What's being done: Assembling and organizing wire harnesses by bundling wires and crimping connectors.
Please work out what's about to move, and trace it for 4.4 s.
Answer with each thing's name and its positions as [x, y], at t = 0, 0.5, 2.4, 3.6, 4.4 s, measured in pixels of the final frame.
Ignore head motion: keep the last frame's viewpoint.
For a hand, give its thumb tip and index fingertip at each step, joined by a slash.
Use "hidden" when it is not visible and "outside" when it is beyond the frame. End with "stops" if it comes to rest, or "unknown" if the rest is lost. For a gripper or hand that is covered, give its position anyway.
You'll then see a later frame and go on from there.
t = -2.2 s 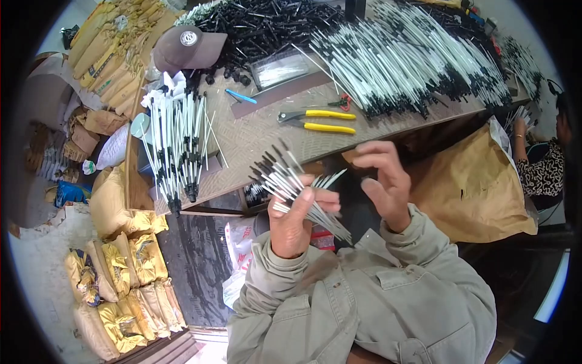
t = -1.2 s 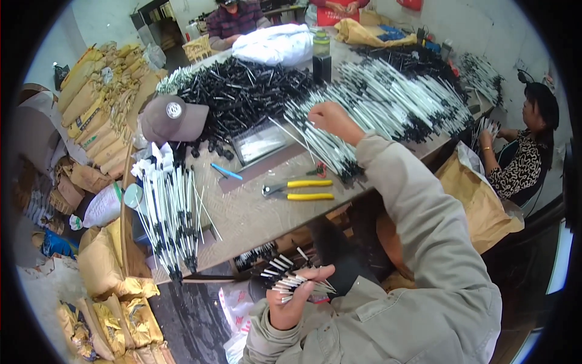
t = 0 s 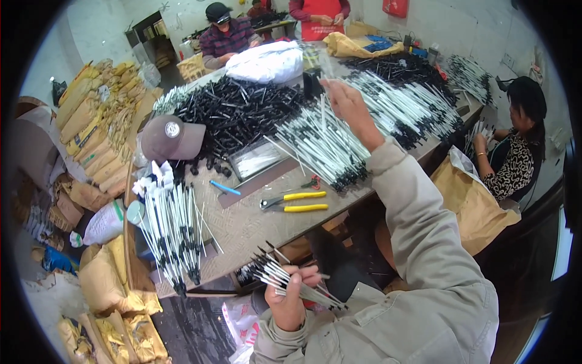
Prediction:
bundle of white ribs with black joints: [286, 280] [238, 278] [301, 319] [278, 269] [281, 294]
single white rib with black joints: [324, 107] [257, 258] hidden hidden hidden
left hand: [294, 276]/[295, 267] [249, 269]/[234, 254] [321, 357]/[337, 337] [294, 285]/[302, 272] [294, 317]/[306, 308]
right hand: [330, 88]/[320, 85] [281, 269]/[265, 257] [338, 280]/[266, 266] [284, 250]/[263, 236] [289, 272]/[280, 268]

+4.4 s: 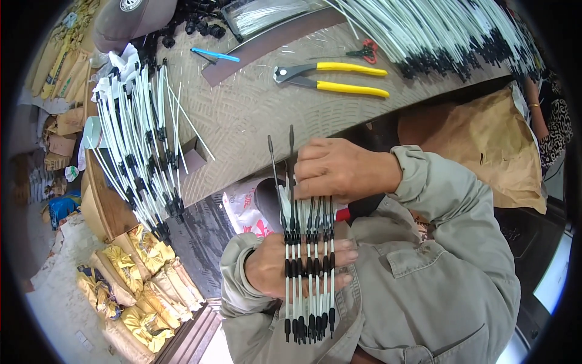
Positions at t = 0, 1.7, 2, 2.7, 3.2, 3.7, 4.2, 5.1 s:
bundle of white ribs with black joints: [307, 238] [291, 167] [290, 172] [285, 152] [287, 151] [286, 157] [282, 153] [273, 152]
left hand: [325, 278]/[347, 272] [316, 198]/[324, 183] [316, 195]/[326, 186] [305, 182]/[315, 159] [304, 181]/[311, 151] [299, 176]/[305, 160] [294, 176]/[291, 160] [291, 177]/[282, 159]
right hand: [318, 196]/[306, 191] [310, 98]/[292, 79] [288, 161]/[264, 150] [277, 9]/[280, 8] [273, 5]/[278, 1] [341, 163]/[328, 161] [343, 169]/[329, 166] [335, 183]/[322, 172]

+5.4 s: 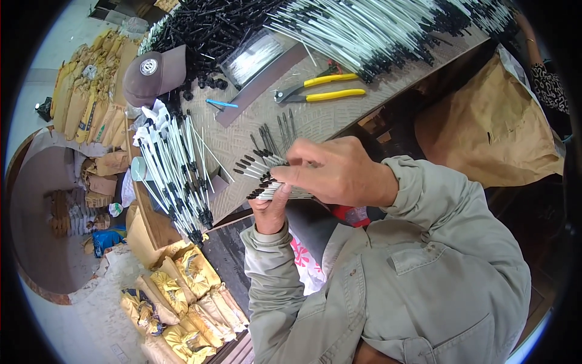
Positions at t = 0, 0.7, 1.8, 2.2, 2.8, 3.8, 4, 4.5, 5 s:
thin metal wire: hidden hidden [280, 188] [280, 187] [280, 185] [268, 186] [267, 187] [265, 188] [271, 189]
left hand: [287, 185]/[279, 175] [279, 189]/[280, 177] [282, 194]/[288, 167] [284, 197]/[291, 170] [268, 201]/[297, 171] [256, 197]/[284, 166] [260, 199]/[284, 169] [258, 204]/[279, 168] [271, 195]/[288, 179]

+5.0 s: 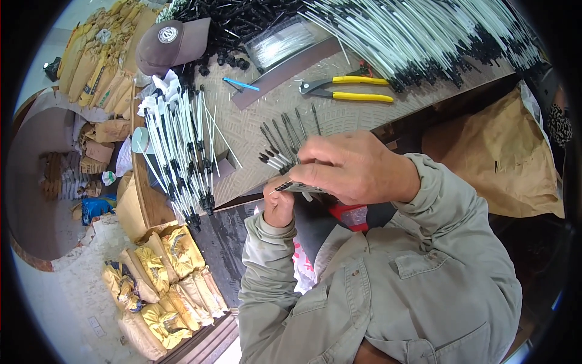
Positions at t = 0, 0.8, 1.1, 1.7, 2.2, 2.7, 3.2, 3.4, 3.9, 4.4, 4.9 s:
thin metal wire: [289, 184] [300, 190] [305, 186] [290, 161] [290, 168] [282, 170] [281, 171] [280, 170] [284, 176] stops
thin metal wire: hidden hidden hidden hidden hidden [300, 126] [294, 127] [296, 128] [297, 134] [292, 135] [289, 138]
left hand: [283, 188]/[301, 174] [324, 187]/[327, 171] [323, 187]/[326, 171] [318, 173]/[322, 157] [316, 176]/[321, 163] [313, 175]/[317, 163] [312, 175]/[316, 163] [311, 175]/[316, 164] [315, 179]/[320, 167] unknown
right hand: [315, 180]/[300, 174] [298, 150]/[271, 140] [285, 45]/[284, 44] [283, 37]/[288, 36] [283, 28]/[284, 28] [331, 125]/[306, 121] [328, 125]/[305, 122] [329, 124]/[306, 121] [309, 136]/[300, 128] [300, 141]/[280, 139] [299, 145]/[287, 137]

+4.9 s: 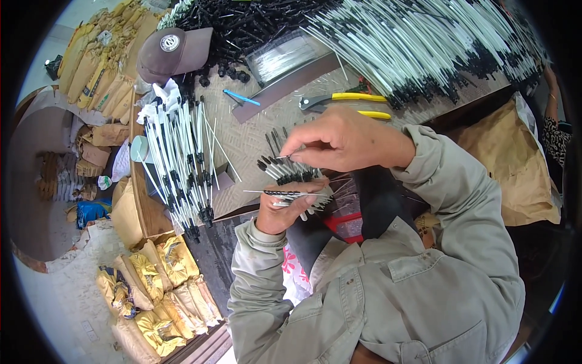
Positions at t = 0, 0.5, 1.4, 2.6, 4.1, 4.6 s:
bundle of white ribs with black joints: [291, 175] [293, 178] [288, 187] [286, 187] [284, 190] [281, 192]
thin metal wire: [285, 193] [290, 194] [291, 202] [283, 206] stops
thin metal wire: [291, 156] [285, 160] [276, 171] [273, 172] [268, 176] [265, 177]
left hand: [313, 198]/[320, 186] [315, 198]/[323, 184] [315, 206]/[322, 191] [312, 206]/[317, 194] [307, 208]/[314, 198] [309, 208]/[312, 195]
right hand: [301, 162]/[289, 154] [296, 164]/[284, 153] [289, 174]/[275, 169] [286, 173]/[275, 166] [280, 182]/[273, 173] [278, 182]/[272, 175]

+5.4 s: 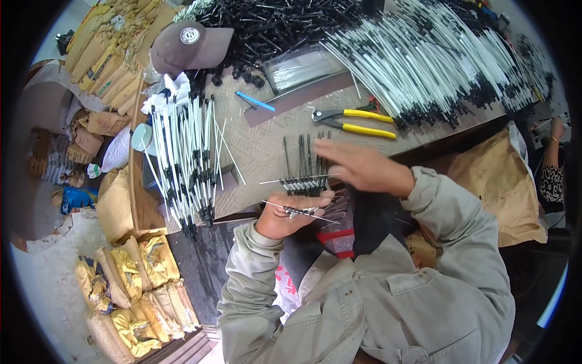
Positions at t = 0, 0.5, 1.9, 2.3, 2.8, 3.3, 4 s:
bundle of white ribs with black joints: [304, 186] [304, 195] [310, 200] [311, 200] [309, 196] [313, 196] [310, 192]
thin metal wire: [299, 212] [304, 225] [317, 229] [318, 228] [314, 222] [311, 217] hidden
thin metal wire: [295, 179] [305, 196] [304, 203] [308, 203] [303, 199] [305, 194] hidden
left hand: [320, 216]/[326, 201] [323, 222]/[330, 210] [302, 197]/[321, 172] [308, 200]/[317, 168] [295, 205]/[319, 167] [308, 204]/[322, 164] [320, 206]/[312, 163]
right hand: [334, 168]/[316, 148] [312, 192]/[287, 178] [307, 155]/[292, 136] [391, 221]/[390, 219] [319, 242]/[301, 237] [311, 239]/[306, 229] [392, 217]/[389, 214]

